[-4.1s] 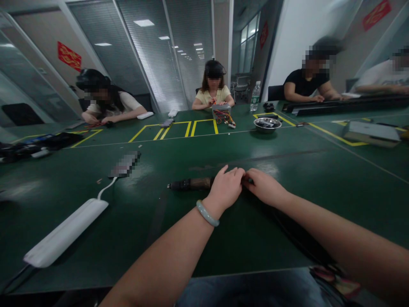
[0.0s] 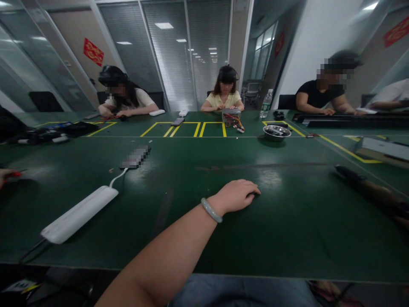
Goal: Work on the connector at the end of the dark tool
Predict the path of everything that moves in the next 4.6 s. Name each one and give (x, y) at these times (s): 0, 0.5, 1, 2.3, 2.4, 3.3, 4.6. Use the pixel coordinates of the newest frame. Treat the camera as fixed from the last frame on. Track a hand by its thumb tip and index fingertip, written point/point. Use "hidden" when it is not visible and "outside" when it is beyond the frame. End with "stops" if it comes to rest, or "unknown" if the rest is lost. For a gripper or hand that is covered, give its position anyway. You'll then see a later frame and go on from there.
dark electric screwdriver with black cable: hidden (280, 189) (208, 178) (207, 180) (207, 184) (212, 183) (215, 184)
left hand: (255, 196)/(262, 194) (262, 193)/(271, 182) (240, 172)/(240, 166) (243, 181)/(236, 173) (243, 185)/(239, 175) (247, 183)/(251, 174) (250, 188)/(249, 186)

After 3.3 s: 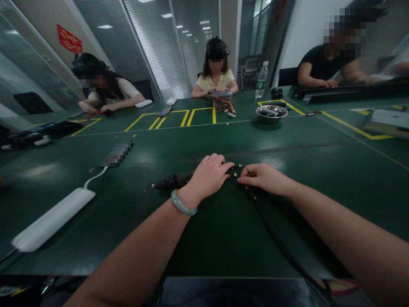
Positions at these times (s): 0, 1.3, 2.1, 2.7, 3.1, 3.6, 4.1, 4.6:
left hand: (229, 174)/(234, 164) (233, 179)/(232, 178) stops

